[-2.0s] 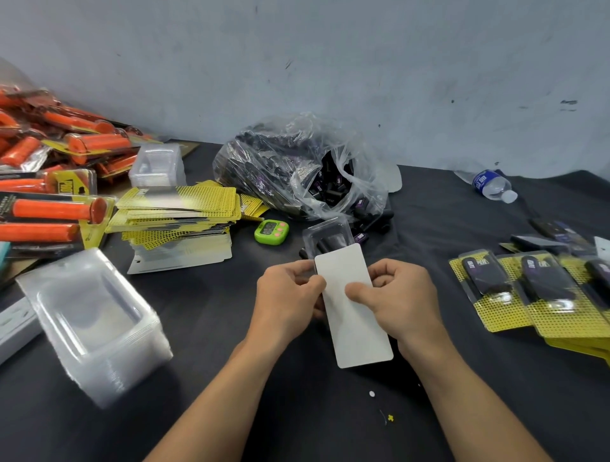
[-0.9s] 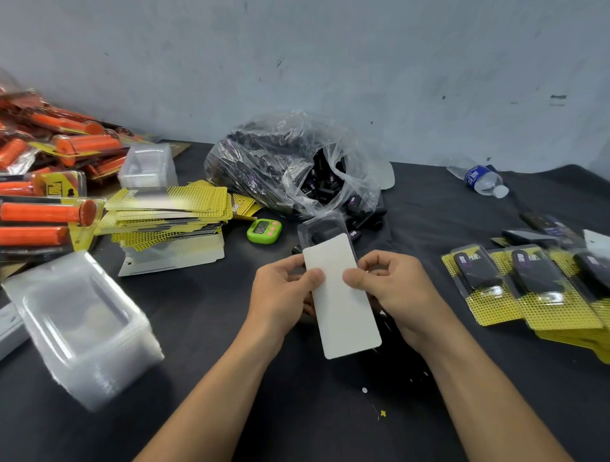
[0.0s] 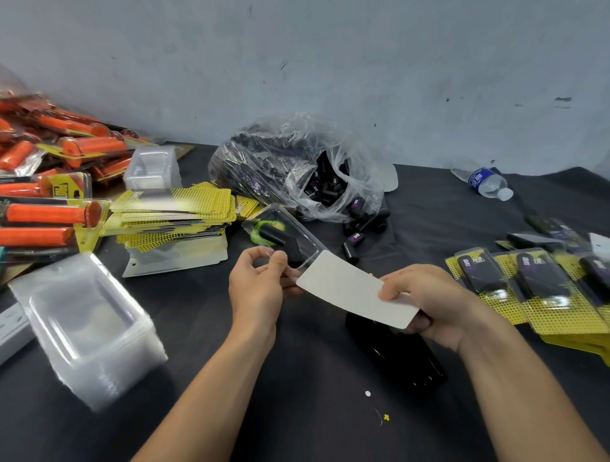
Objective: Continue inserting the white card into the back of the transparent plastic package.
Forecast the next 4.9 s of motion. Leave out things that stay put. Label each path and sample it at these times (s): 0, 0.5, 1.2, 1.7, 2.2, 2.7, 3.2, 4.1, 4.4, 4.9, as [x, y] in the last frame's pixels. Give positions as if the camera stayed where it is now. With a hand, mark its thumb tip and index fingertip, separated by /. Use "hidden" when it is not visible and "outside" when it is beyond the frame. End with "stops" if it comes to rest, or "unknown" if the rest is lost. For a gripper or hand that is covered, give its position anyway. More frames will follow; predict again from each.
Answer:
white-backed yellow card: [356, 290] [357, 287] [349, 287] [346, 285] [344, 306] [367, 332] [368, 326] [368, 321] [359, 334] [344, 298]
clear blister shell containing a black tool: [282, 240] [282, 241] [281, 237] [283, 239] [288, 250] [321, 249] [321, 245] [324, 247] [326, 246] [323, 236]
left hand: [280, 255]/[277, 253] [279, 254]/[274, 254] [283, 255]/[278, 256] [290, 267]/[283, 260] [290, 278]/[277, 262] [313, 282]/[314, 258] [306, 277]/[304, 250] [313, 280]/[296, 238] [318, 287]/[292, 231] [316, 266]/[312, 263]
right hand: [382, 302]/[377, 297] [385, 301]/[388, 298] [378, 301]/[380, 306] [376, 298]/[384, 302] [361, 302]/[346, 292] [346, 296]/[355, 302] [354, 281]/[358, 296] [357, 277]/[371, 300] [343, 297]/[351, 288] [341, 284]/[359, 294]

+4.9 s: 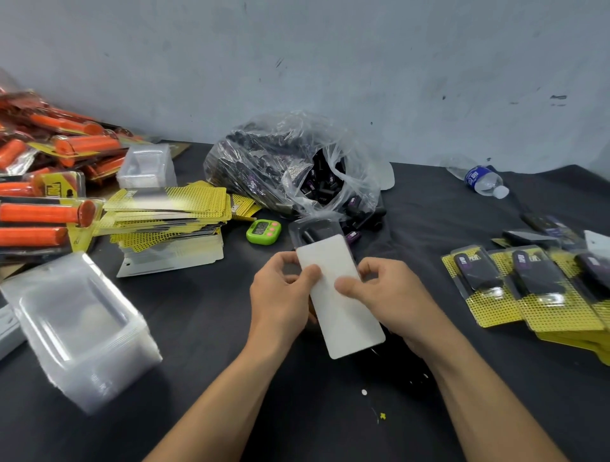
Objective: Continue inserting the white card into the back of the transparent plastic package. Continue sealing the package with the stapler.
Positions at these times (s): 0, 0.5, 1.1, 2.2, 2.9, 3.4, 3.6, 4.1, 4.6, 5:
white-backed yellow card: [340, 296] [325, 273] [306, 267] [324, 246] [318, 260] [316, 267] [314, 263] [314, 258] [314, 253] [307, 257]
clear blister shell containing a black tool: [319, 234] [322, 259] [308, 261] [319, 233] [312, 249] [307, 255] [305, 251] [308, 246] [309, 241] [300, 246]
left hand: [312, 265]/[308, 262] [311, 253]/[308, 287] [310, 265]/[315, 263] [310, 256]/[321, 237] [313, 263]/[309, 250] [292, 254]/[309, 254] [289, 251]/[306, 251] [316, 286]/[322, 261] [302, 248]/[321, 251] [300, 253]/[298, 242]
right hand: [337, 282]/[356, 292] [333, 268]/[364, 297] [307, 330]/[309, 324] [338, 283]/[336, 274] [343, 285]/[340, 273] [333, 287]/[329, 267] [331, 281]/[324, 296] [334, 284]/[324, 295] [332, 284]/[321, 292] [335, 288]/[341, 305]

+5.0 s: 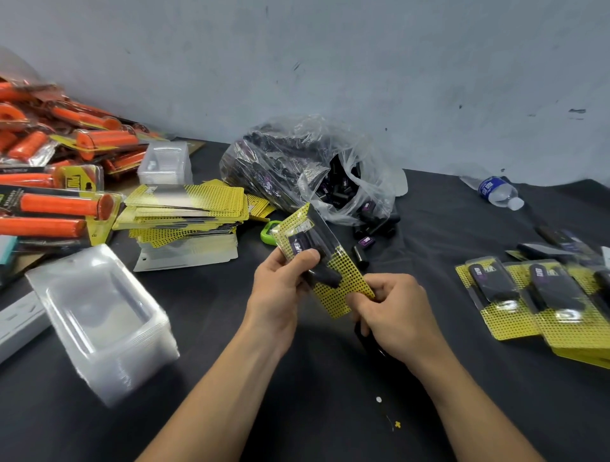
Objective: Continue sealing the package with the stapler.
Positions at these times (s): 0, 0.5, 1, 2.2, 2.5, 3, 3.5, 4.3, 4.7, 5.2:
white-backed yellow card: [324, 261] [319, 257] [308, 251] [336, 247] [336, 247] [341, 251] [320, 262] [390, 251] [385, 250] [379, 252]
clear blister shell containing a black tool: [317, 250] [313, 246] [299, 240] [328, 235] [329, 235] [333, 240] [316, 250] [394, 238] [384, 239] [380, 241]
black stapler: [383, 354] [383, 354] [386, 331] [369, 345] [370, 346] [375, 349] [391, 332] [404, 338] stops
left hand: [318, 256]/[316, 245] [311, 257]/[317, 249] [297, 246]/[300, 240] [325, 253]/[328, 234] [325, 253]/[327, 235] [327, 253]/[331, 231] [310, 252]/[315, 241] [356, 288]/[366, 288] [352, 289]/[357, 282] [349, 294]/[350, 286]
right hand: [351, 293]/[357, 311] [384, 268]/[379, 281] [365, 321]/[363, 299] [344, 329]/[343, 297] [346, 324]/[342, 294] [355, 316]/[356, 314] [379, 292]/[386, 279] [388, 279]/[381, 276] [382, 285]/[378, 277] [378, 286]/[371, 276]

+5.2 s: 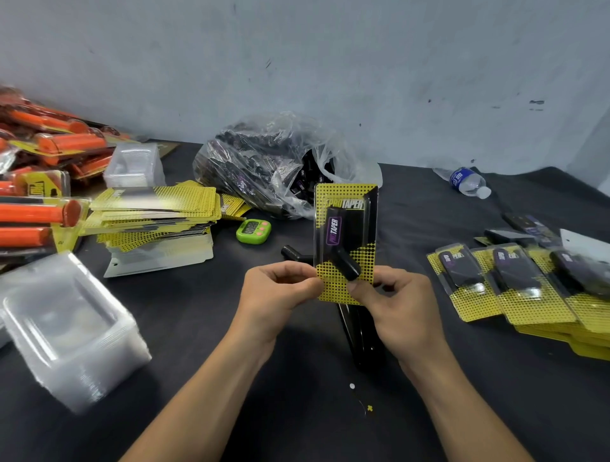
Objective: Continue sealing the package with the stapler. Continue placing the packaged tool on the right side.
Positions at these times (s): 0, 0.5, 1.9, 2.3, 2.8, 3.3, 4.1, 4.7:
white-backed yellow card: [346, 244] [346, 249] [350, 244] [341, 227] [507, 267] [438, 261] stops
clear blister shell containing a black tool: [346, 233] [346, 238] [352, 230] [341, 219] [502, 243] [431, 250] stops
clear plastic blister shell: [61, 315] [61, 315] [61, 315] [61, 315] hidden hidden [61, 299] [57, 245]
left hand: [321, 287]/[322, 279] [328, 289]/[332, 287] [335, 276]/[342, 275] [344, 282]/[351, 271] [529, 300]/[519, 286] [472, 295]/[487, 281] [25, 251]/[41, 238] [17, 264]/[27, 203]
right hand: [348, 277]/[340, 267] [353, 280]/[344, 280] [357, 293]/[355, 277] [357, 279]/[354, 268] [540, 284]/[551, 274] [486, 297]/[490, 304] [58, 289]/[99, 279] [89, 273]/[87, 268]

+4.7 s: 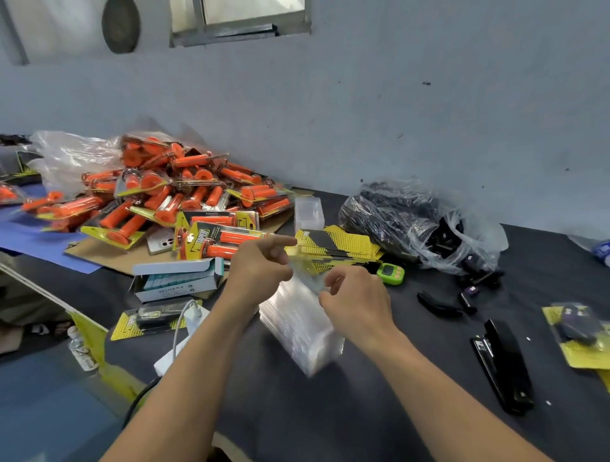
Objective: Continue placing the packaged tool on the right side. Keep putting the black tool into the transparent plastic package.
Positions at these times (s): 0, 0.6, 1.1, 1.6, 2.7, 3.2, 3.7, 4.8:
clear plastic blister shell: [310, 271] [376, 276] [456, 275] [409, 273] [432, 285] [435, 285] [435, 284] [441, 289]
black angled tool: [439, 306] [439, 306] [439, 306] [439, 306] [475, 275] [449, 284] [445, 286] [441, 295]
left hand: [288, 279]/[297, 244] [365, 278]/[372, 241] [475, 313]/[448, 255] [422, 294]/[407, 265] [444, 311]/[436, 281] [451, 315]/[454, 285] [461, 315]/[459, 288] [452, 318]/[449, 285]
right hand: [323, 291]/[323, 288] [386, 281]/[392, 284] [479, 274]/[483, 278] [455, 312]/[448, 297] [466, 281]/[459, 274] [445, 290]/[445, 277] [447, 288]/[463, 292] [462, 289]/[466, 290]

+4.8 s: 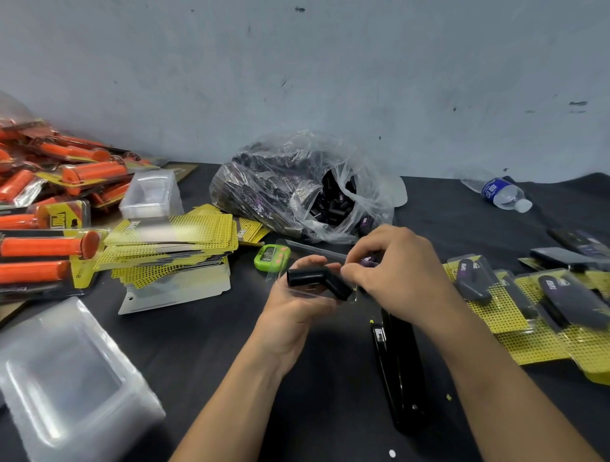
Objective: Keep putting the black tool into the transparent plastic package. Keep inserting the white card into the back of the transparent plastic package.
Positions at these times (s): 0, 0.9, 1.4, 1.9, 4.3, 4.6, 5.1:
clear plastic blister shell: [315, 273] [307, 263] [299, 274] [295, 274] [310, 318] [285, 253] [286, 259]
black angled tool: [319, 279] [320, 265] [306, 280] [295, 273] hidden hidden hidden
white-backed yellow card: hidden hidden hidden hidden [264, 202] [299, 318] [304, 333]
left hand: [335, 309]/[329, 264] [342, 302]/[340, 270] [317, 311]/[316, 262] [296, 300]/[304, 255] [295, 280]/[296, 275] [290, 281]/[290, 282] [290, 277]/[284, 264]
right hand: [340, 268]/[344, 268] [321, 270]/[344, 278] [325, 264]/[335, 271] [349, 253]/[345, 253] [296, 227]/[285, 228] [319, 354]/[305, 347] [333, 356]/[319, 368]

